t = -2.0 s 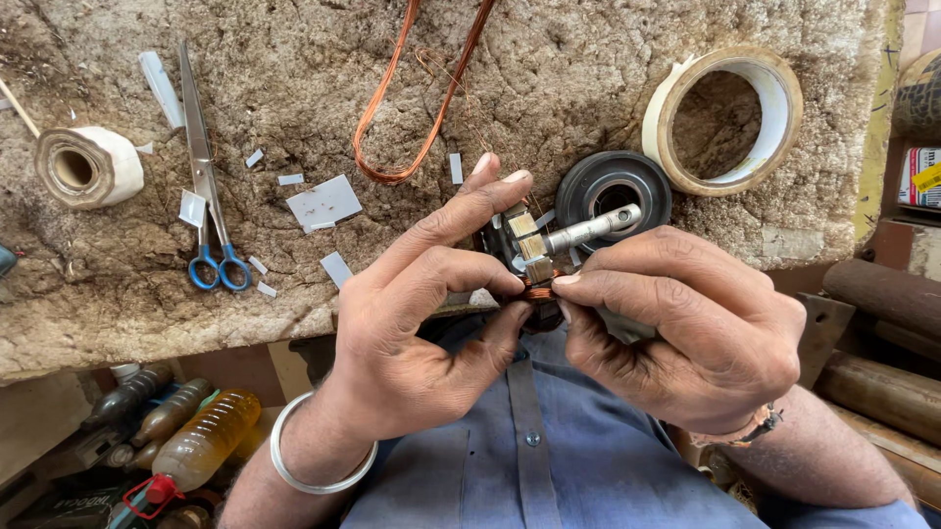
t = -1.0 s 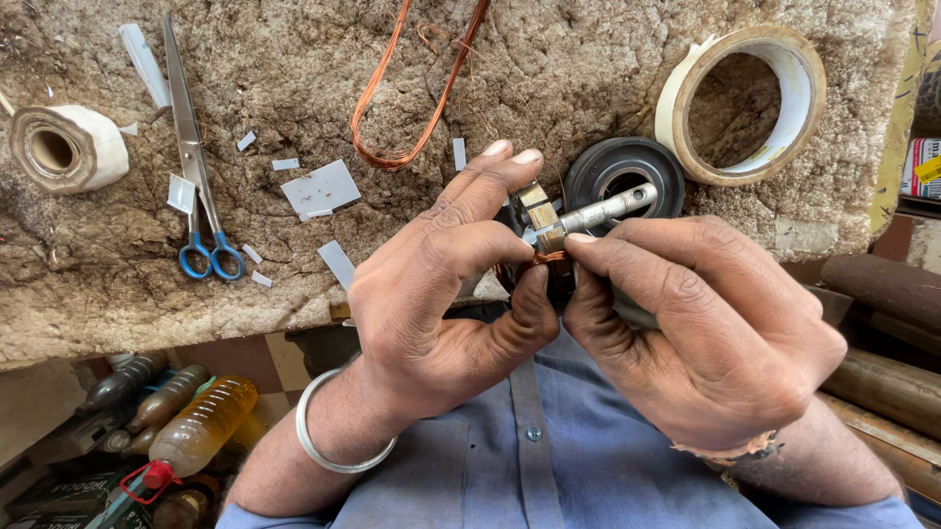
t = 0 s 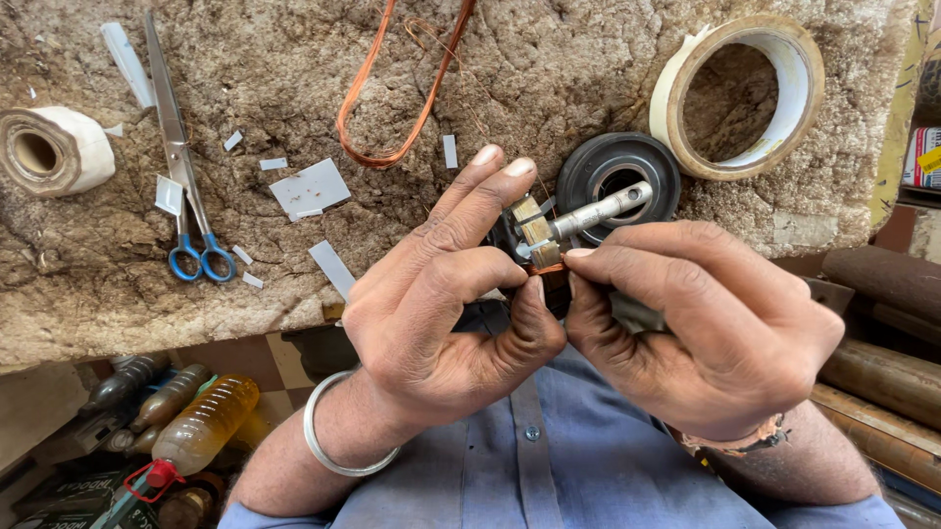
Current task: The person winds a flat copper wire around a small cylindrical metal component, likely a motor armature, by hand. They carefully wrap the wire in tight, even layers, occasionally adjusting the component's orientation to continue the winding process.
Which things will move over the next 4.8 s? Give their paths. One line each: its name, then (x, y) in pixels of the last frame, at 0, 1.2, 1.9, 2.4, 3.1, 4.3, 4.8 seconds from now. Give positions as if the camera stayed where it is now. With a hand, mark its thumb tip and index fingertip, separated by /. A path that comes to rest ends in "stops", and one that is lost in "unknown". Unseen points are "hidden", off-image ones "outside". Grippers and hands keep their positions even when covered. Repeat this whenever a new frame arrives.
left hand: (546, 260)/(509, 254) (558, 276)/(524, 282) (554, 273)/(527, 273) (536, 290)/(536, 284) (542, 289)/(529, 278) (550, 301)/(524, 300) (533, 276)/(509, 280)
right hand: (565, 262)/(597, 240) (578, 285)/(585, 245) (580, 273)/(598, 241) (580, 261)/(601, 236) (573, 284)/(587, 247) (589, 277)/(583, 258) (578, 270)/(592, 236)

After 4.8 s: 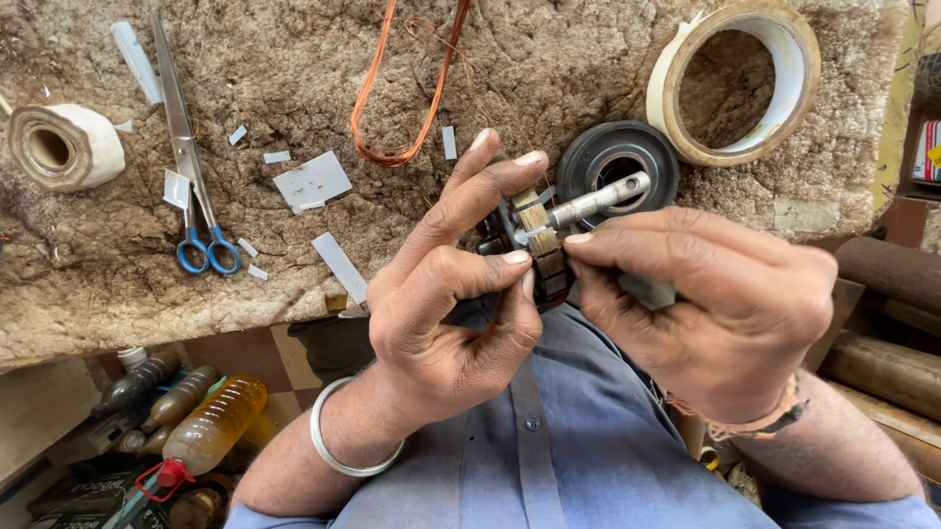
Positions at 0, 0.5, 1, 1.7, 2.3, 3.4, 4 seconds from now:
motor armature with copper coils and steel shaft: (537, 232) (535, 228) (527, 224) (527, 216) (528, 216) (527, 211) (529, 205)
left hand: (533, 265)/(509, 269) (530, 252)/(503, 244) (540, 291)/(508, 269) (524, 278)/(513, 264) (528, 284)/(516, 269) (530, 272)/(524, 250) (507, 268)/(492, 240)
right hand: (578, 260)/(591, 224) (579, 252)/(584, 227) (565, 286)/(564, 257) (583, 275)/(556, 253) (563, 269)/(566, 255) (580, 264)/(560, 246) (602, 269)/(562, 244)

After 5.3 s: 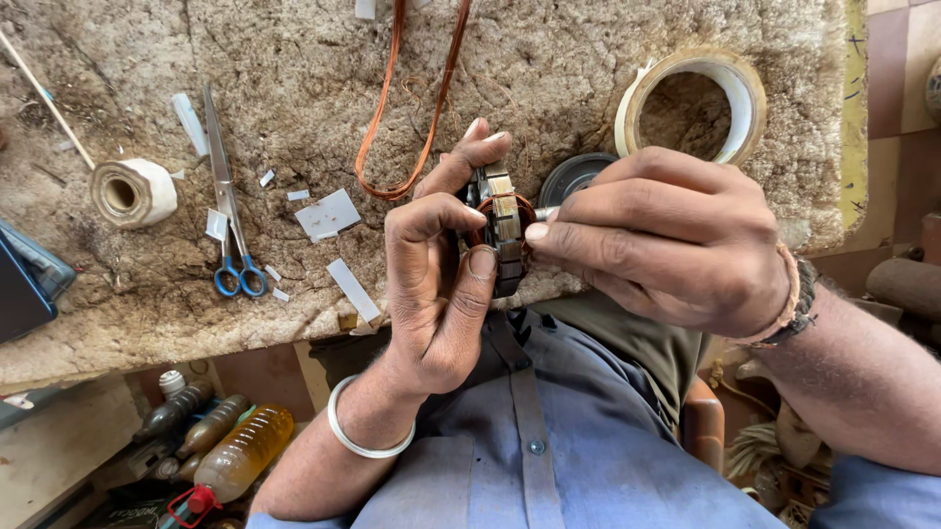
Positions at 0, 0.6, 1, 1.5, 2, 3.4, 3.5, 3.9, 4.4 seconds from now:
blue-handled scissors: (225, 200) (225, 200) (225, 200) (225, 200) (225, 200) (436, 328) (438, 326) (500, 308) (458, 359)
long white insulation paper strip: (353, 289) (353, 289) (353, 289) (270, 306) (211, 318) (350, 296) (346, 294) (347, 283) (376, 295)
left hand: (479, 242)/(473, 225) (483, 251)/(478, 223) (460, 251)/(456, 215) (443, 274)/(413, 243) (263, 326)/(256, 316) (359, 309)/(384, 284) (353, 312)/(366, 282) (353, 293)/(379, 292) (388, 300)/(403, 297)
right hand: (561, 244)/(537, 229) (578, 263)/(537, 228) (612, 229)/(586, 200) (670, 275)/(688, 266) (374, 306)/(338, 284) (506, 363)/(483, 344) (507, 363)/(481, 343) (534, 376)/(523, 343) (524, 422)/(508, 378)

